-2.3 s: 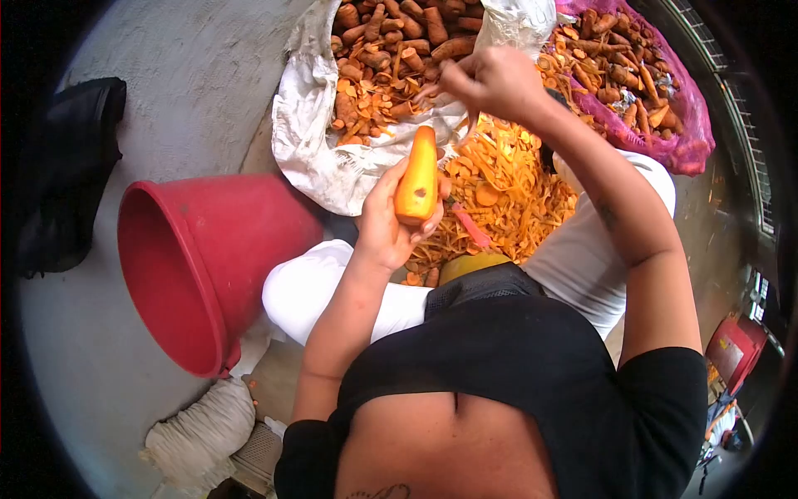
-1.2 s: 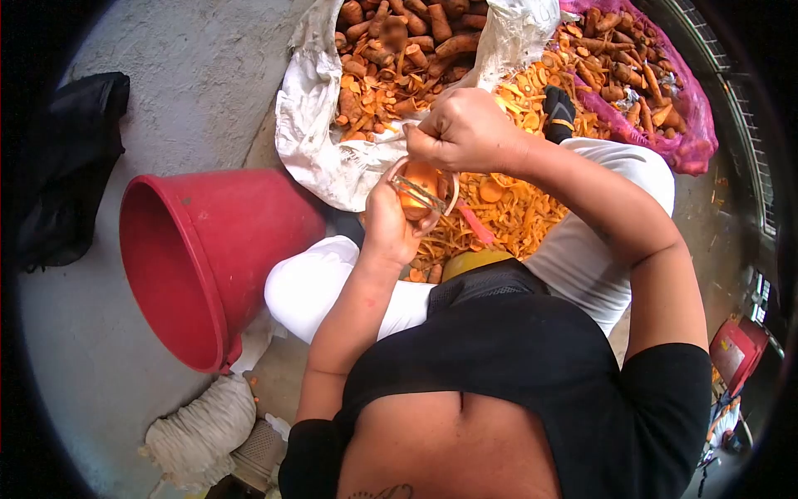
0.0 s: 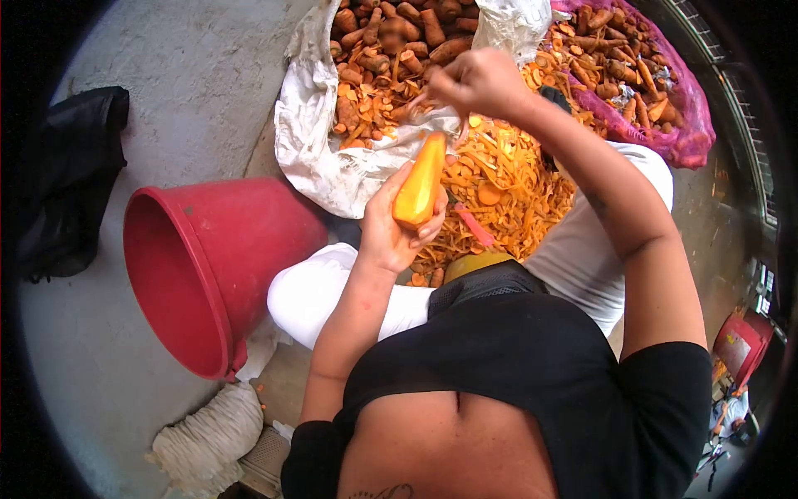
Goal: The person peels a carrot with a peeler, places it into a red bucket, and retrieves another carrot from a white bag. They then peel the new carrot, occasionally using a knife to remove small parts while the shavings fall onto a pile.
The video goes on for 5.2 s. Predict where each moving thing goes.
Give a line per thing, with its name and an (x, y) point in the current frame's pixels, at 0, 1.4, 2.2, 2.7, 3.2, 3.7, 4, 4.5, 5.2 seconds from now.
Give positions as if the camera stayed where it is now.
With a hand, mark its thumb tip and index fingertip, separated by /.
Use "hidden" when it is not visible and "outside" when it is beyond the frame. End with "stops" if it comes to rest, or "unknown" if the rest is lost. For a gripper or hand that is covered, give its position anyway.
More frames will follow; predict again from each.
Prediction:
tapered peeled carrot: (420, 182) (412, 182) (370, 169) (389, 174) (404, 197) (439, 210) (470, 215) (440, 211) (424, 205)
Y-shaped peeler: (436, 110) (442, 99) (471, 224) (472, 219) (515, 205) (515, 201) (514, 199) (513, 193) (501, 242)
red-handled knife: (470, 221) (470, 221) (455, 209) (485, 203) (524, 233) (518, 231) (527, 220) (534, 217) (508, 261)
left hand: (401, 164)/(444, 168) (385, 165)/(443, 168) (351, 152)/(368, 148) (401, 158)/(391, 166) (363, 197)/(394, 187) (410, 214)/(426, 202) (462, 217)/(456, 205) (458, 223)/(435, 208) (430, 207)/(410, 216)
right hand: (431, 77)/(442, 86) (431, 62)/(454, 89) (470, 243)/(471, 215) (479, 231)/(489, 223) (516, 224)/(515, 213) (490, 179)/(472, 185) (492, 175)/(476, 183) (498, 195)/(487, 181) (491, 245)/(483, 232)

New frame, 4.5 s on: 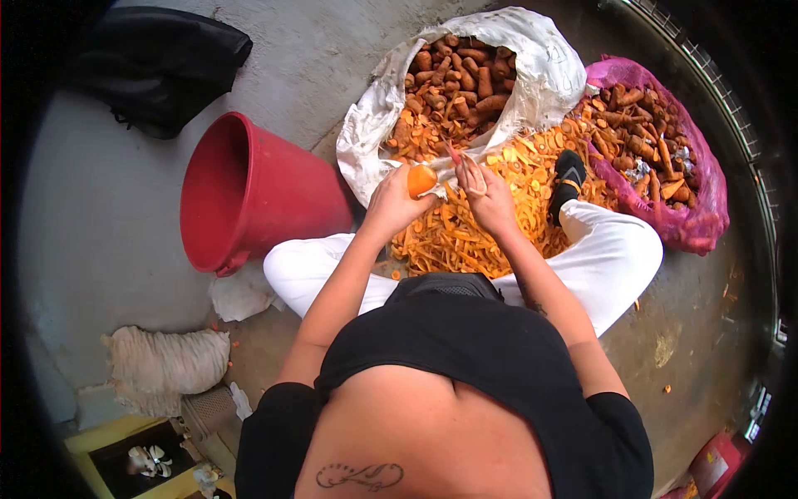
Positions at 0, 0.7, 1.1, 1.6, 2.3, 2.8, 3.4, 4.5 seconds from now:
tapered peeled carrot: (420, 181) (406, 165) (407, 163) (406, 164) (410, 171) (421, 165) (398, 181) (401, 178)
Y-shaped peeler: (474, 180) (454, 209) (454, 206) (454, 200) (455, 198) (467, 209) (456, 222) (469, 203)
red-handled knife: (458, 162) (432, 184) (435, 182) (435, 179) (436, 181) (454, 199) (429, 195) (453, 198)
left hand: (430, 193)/(418, 178) (410, 168)/(395, 168) (400, 165)/(392, 161) (399, 167)/(394, 163) (415, 176)/(403, 172) (435, 177)/(430, 163) (402, 190)/(392, 170) (403, 186)/(390, 171)
right hand: (458, 172)/(459, 170) (443, 203)/(445, 202) (443, 200)/(443, 198) (444, 196)/(445, 201) (446, 196)/(451, 205) (467, 215)/(473, 219) (444, 216)/(441, 203) (467, 207)/(477, 214)

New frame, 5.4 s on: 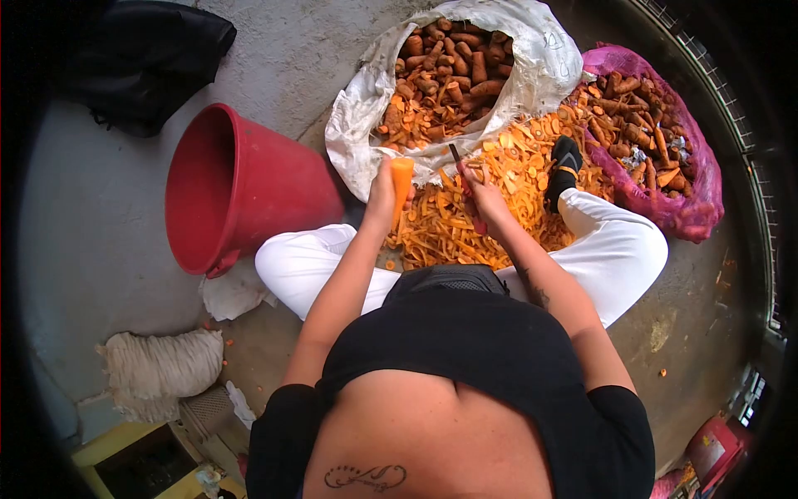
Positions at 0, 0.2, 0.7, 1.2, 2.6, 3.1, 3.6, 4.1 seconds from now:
tapered peeled carrot: (400, 186) (394, 189) (383, 188) (298, 162) hidden hidden hidden hidden
Y-shaped peeler: (480, 178) (481, 168) (472, 187) (474, 204) (473, 183) (460, 104) (473, 58) (466, 53)
left hand: (390, 160)/(412, 171) (391, 168)/(418, 167) (366, 164)/(402, 156) (265, 162)/(283, 151) (351, 109)/(343, 111) (387, 139)/(380, 138) (395, 139)/(392, 129) (371, 79)/(378, 95)
right hand: (467, 167)/(464, 174) (469, 167)/(458, 173) (465, 190)/(482, 206) (467, 211)/(487, 216) (478, 182)/(487, 178) (465, 104)/(470, 103) (464, 67)/(483, 63) (458, 54)/(448, 64)

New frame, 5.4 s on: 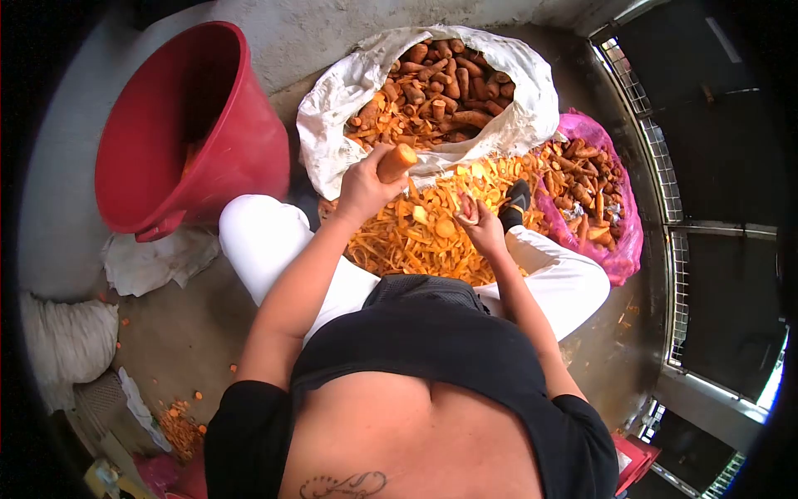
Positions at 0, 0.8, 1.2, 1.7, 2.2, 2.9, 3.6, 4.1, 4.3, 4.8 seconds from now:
thick blunt carrot: (394, 163) (405, 173) (409, 172) (410, 171) (410, 172) (396, 172) (385, 175) (402, 171) (404, 177) (425, 190)
Y-shaped peeler: (469, 212) (447, 217) (447, 215) (448, 214) (447, 210) (463, 219) (461, 215) (474, 155) (476, 154) (461, 188)
red-handled knife: (465, 203) (432, 195) (433, 192) (432, 190) (431, 188) (457, 212) (441, 223) (427, 234) stops
left hand: (407, 174)/(396, 153) (388, 183)/(387, 171) (387, 182)/(389, 170) (387, 181)/(390, 168) (398, 184)/(396, 166) (411, 185)/(406, 167) (379, 145)/(393, 155) (395, 143)/(414, 157) (397, 147)/(417, 162) (423, 160)/(438, 167)
right hand: (455, 214)/(467, 201) (433, 206)/(434, 209) (434, 205)/(438, 214) (436, 204)/(432, 202) (434, 201)/(430, 198) (456, 216)/(456, 225) (455, 212)/(468, 221) (479, 165)/(473, 145) (488, 147)/(478, 155) (465, 156)/(466, 164)

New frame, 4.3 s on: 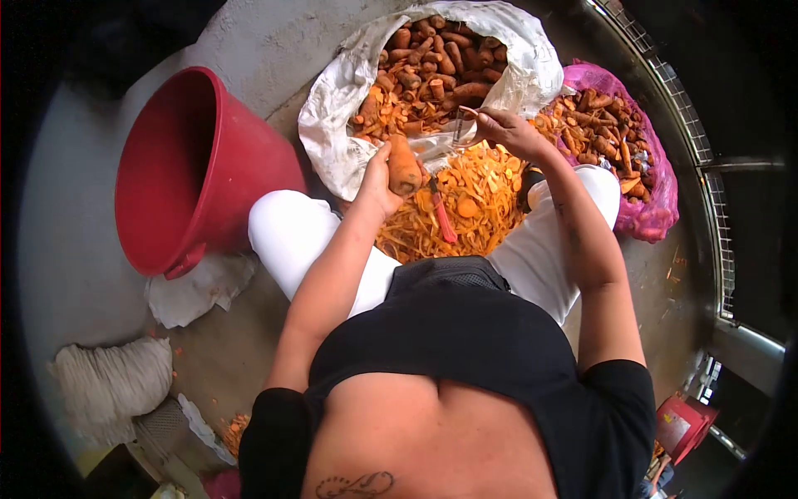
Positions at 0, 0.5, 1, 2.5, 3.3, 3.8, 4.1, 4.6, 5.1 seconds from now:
thick blunt carrot: (403, 166) (422, 175) (434, 187) (439, 188) (423, 177) (433, 180) (434, 177) (436, 184) (425, 177)
Y-shaped peeler: (468, 126) (456, 166) (452, 183) (455, 154) (460, 130) (451, 176) (449, 177) (464, 138) (448, 170)
left hand: (388, 138)/(412, 148) (413, 146)/(432, 149) (423, 158)/(440, 161) (428, 161)/(449, 172) (414, 154)/(433, 162) (427, 157)/(442, 160) (424, 155)/(443, 159) (427, 159)/(450, 171) (422, 155)/(435, 159)
right hand: (476, 116)/(471, 127) (452, 132)/(457, 139) (450, 151)/(468, 159) (457, 131)/(468, 142) (473, 121)/(473, 130) (459, 142)/(476, 149) (455, 140)/(469, 146) (473, 113)/(480, 122) (455, 135)/(464, 143)

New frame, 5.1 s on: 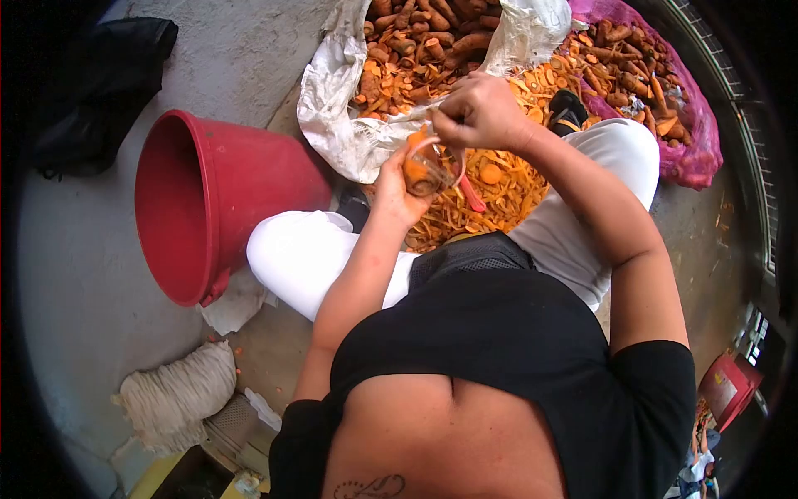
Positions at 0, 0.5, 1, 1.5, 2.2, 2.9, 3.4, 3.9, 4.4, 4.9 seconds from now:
Y-shaped peeler: (439, 157) (439, 171) (444, 133) (451, 127) (437, 166) (457, 108) (436, 162) (476, 97) (437, 164) (466, 112)
left hand: (411, 141)/(428, 141) (415, 141)/(435, 139) (411, 146)/(440, 148) (402, 141)/(429, 142) (412, 135)/(437, 134) (402, 135)/(440, 139) (415, 135)/(436, 133) (420, 140)/(457, 146) (417, 141)/(432, 139) (420, 143)/(452, 146)
right hand: (437, 115)/(452, 120) (437, 121)/(458, 125) (441, 93)/(454, 99) (453, 88)/(467, 101) (438, 119)/(454, 123) (466, 67)/(475, 83) (439, 119)/(452, 121) (482, 71)/(496, 81) (439, 122)/(454, 124) (468, 84)/(484, 87)

